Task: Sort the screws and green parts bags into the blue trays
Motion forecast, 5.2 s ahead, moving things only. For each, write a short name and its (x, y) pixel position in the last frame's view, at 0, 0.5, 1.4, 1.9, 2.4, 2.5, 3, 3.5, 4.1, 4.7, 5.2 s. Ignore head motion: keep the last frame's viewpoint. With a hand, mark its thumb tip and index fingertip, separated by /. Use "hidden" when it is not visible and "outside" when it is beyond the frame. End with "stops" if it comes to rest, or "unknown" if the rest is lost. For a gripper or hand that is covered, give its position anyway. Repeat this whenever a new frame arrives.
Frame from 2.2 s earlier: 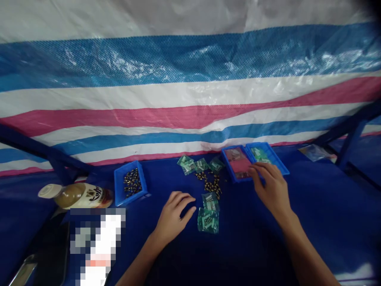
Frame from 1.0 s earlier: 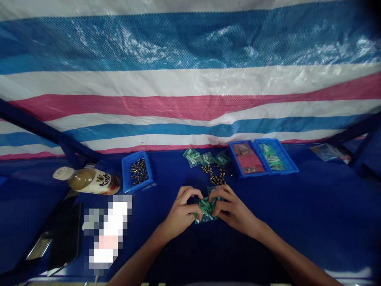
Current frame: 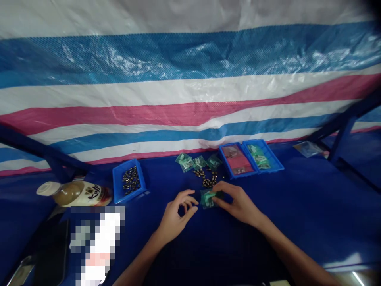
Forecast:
stack of green parts bags: (209, 196) (263, 162) (261, 160) (259, 156) hidden hidden hidden hidden hidden hidden hidden
green parts bag: (188, 165) (188, 165) (188, 165) (188, 165) (186, 164) (184, 162) (205, 195) (208, 199) (208, 194) (277, 156) (271, 160)
left hand: (195, 207)/(194, 192) (189, 199)/(190, 190) (190, 200)/(193, 193) (183, 188)/(186, 181) (189, 168)/(186, 161) (189, 168)/(185, 164) (209, 200)/(205, 194) (208, 200)/(205, 201) (208, 197)/(206, 193) (199, 189)/(200, 184) (200, 190)/(203, 186)
right hand: (215, 198)/(213, 195) (274, 162)/(268, 159) (267, 166)/(261, 158) (256, 165)/(255, 160) (219, 192)/(215, 189) (218, 194)/(214, 192) (210, 201)/(209, 199) (214, 201)/(213, 202) (216, 196)/(214, 195) (286, 158)/(285, 154) (280, 160)/(278, 159)

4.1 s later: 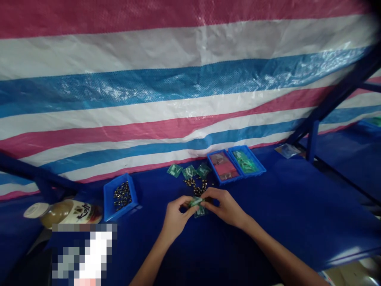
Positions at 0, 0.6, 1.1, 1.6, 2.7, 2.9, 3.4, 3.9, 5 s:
green parts bag: (196, 202) (258, 160) (253, 164) (252, 164) hidden hidden hidden hidden hidden
left hand: (197, 205)/(196, 202) (188, 197)/(189, 193) (189, 199)/(192, 195) (191, 201)/(195, 196) (193, 201)/(196, 197) (193, 201)/(196, 196) (195, 203)/(198, 198) (194, 202)/(198, 200) (194, 204)/(198, 202)
right hand: (202, 202)/(201, 202) (264, 161)/(264, 157) (260, 163)/(259, 162) (259, 164)/(257, 161) (261, 161)/(260, 154) (263, 161)/(261, 156) (266, 163)/(270, 161) (262, 163)/(265, 164) (239, 155)/(242, 152)

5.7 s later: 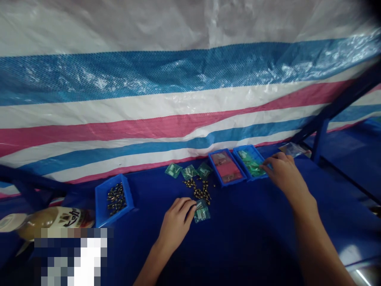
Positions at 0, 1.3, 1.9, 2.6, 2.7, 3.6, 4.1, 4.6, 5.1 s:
green parts bag: (202, 211) (196, 215) (265, 159) (261, 167) (260, 167) (263, 167) hidden hidden hidden
green parts bag: (173, 170) (173, 170) (173, 170) (173, 170) (173, 170) (173, 170) (180, 175) (187, 180) (178, 188)
green parts bag: (189, 172) (189, 172) (189, 172) (189, 172) (189, 172) (189, 172) (192, 175) (196, 178) (187, 184)
green parts bag: (204, 170) (204, 170) (204, 170) (204, 170) (204, 170) (204, 170) (205, 170) (207, 182) (197, 191)
left hand: (194, 208)/(198, 205) (200, 222)/(194, 212) (192, 205)/(191, 197) (193, 207)/(194, 198) (194, 208)/(195, 198) (183, 189)/(180, 176) (206, 179)/(202, 164) (212, 194)/(215, 180) (198, 203)/(202, 190)
right hand: (261, 165)/(263, 164) (200, 214)/(196, 205) (268, 161)/(271, 159) (265, 164)/(266, 167) (264, 164)/(265, 167) (213, 190)/(206, 183) (224, 183)/(217, 180) (224, 184)/(218, 180) (218, 187)/(213, 180)

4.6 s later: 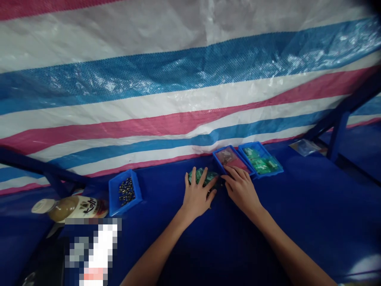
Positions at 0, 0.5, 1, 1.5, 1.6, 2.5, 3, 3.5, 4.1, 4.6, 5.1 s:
green parts bag: (192, 176) (183, 183) (184, 184) (181, 185) stops
green parts bag: (200, 174) (191, 180) stops
green parts bag: (211, 178) (201, 186) stops
left hand: (215, 190)/(218, 177) (201, 198)/(205, 186) (191, 197)/(193, 182) (186, 195)/(191, 186) (185, 194)/(189, 186) (202, 209)/(200, 205) (146, 184)/(145, 187) (172, 193)/(169, 194) (186, 202)/(184, 202) (197, 209)/(193, 206) (166, 192)/(164, 194)
right hand: (227, 180)/(221, 177) (221, 183)/(216, 176) (226, 188)/(226, 183) (221, 185)/(219, 182) (219, 185)/(218, 183) (201, 203)/(202, 204) (203, 200)/(204, 199) (196, 221)/(193, 216) (198, 212)/(194, 208) (196, 204)/(197, 207) (198, 207)/(197, 201)

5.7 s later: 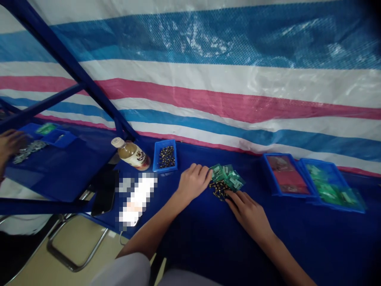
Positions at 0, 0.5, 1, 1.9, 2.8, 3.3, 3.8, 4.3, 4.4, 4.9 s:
left hand: (210, 172)/(205, 174) (223, 185)/(218, 186) (232, 203)/(228, 194) (181, 154)/(177, 159) (186, 137)/(185, 131) (171, 145)/(169, 143) (208, 186)/(204, 183) (232, 205)/(231, 202) stops
right hand: (229, 200)/(225, 192) (229, 198)/(225, 195) (237, 196)/(234, 201) (237, 197)/(233, 199) (243, 198)/(238, 200) (241, 200)/(234, 199) (238, 200)/(231, 198) (234, 204)/(228, 205) stops

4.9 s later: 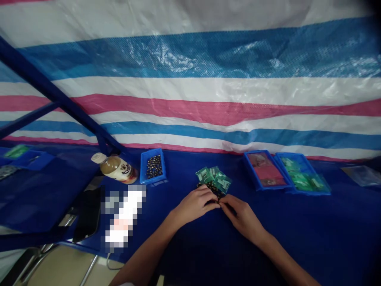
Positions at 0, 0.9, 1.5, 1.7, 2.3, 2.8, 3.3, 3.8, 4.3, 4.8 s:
left hand: (221, 206)/(219, 204) (155, 163)/(148, 171) (213, 197)/(209, 201) (218, 203)/(213, 202) (175, 170)/(174, 169) (201, 197)/(195, 195) (206, 204)/(205, 203) (217, 206)/(217, 205) (218, 205)/(215, 205) (216, 200)/(212, 209)
right hand: (222, 203)/(218, 206) (220, 205)/(219, 204) (218, 205)/(213, 200) (222, 206)/(215, 196) (221, 205)/(216, 192) (215, 208)/(206, 197) (220, 205)/(211, 194) (220, 206)/(218, 209) (222, 207)/(218, 208) (220, 212)/(212, 209)

